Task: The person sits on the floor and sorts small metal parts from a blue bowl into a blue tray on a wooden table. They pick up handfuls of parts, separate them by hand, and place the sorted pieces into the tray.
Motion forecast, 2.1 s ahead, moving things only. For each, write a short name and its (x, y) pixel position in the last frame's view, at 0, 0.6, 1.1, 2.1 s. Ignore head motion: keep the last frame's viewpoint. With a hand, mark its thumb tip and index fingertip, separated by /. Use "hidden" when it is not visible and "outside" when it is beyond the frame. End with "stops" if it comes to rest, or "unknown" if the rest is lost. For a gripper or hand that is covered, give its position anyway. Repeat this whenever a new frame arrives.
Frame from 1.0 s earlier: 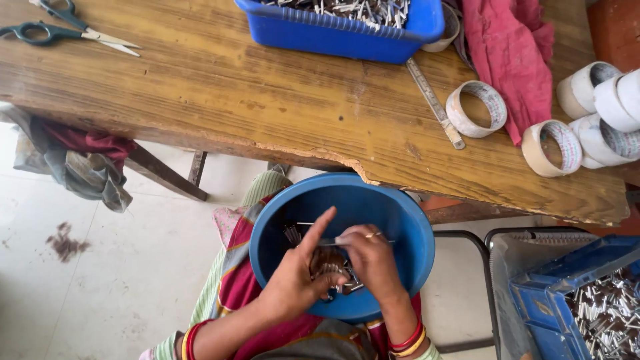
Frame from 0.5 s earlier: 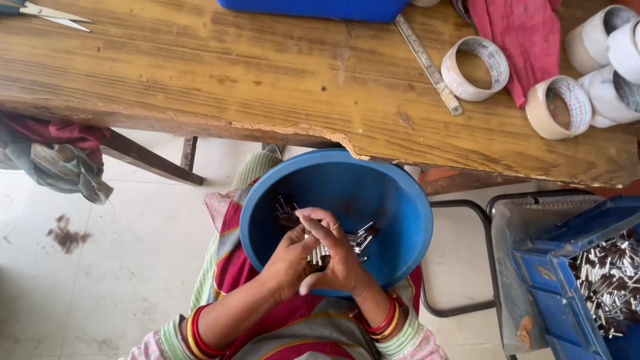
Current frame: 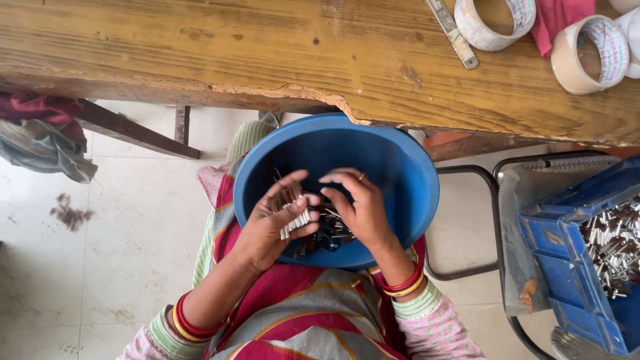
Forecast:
bunch of small metal parts: (294, 218) (312, 219) (303, 218) (303, 210)
left hand: (302, 201)/(305, 176) (324, 228)/(304, 164) (324, 226)/(295, 156) (320, 220)/(295, 157)
right hand: (325, 190)/(325, 179) (344, 199)/(329, 191) (343, 198)/(334, 197) (338, 202)/(337, 198)

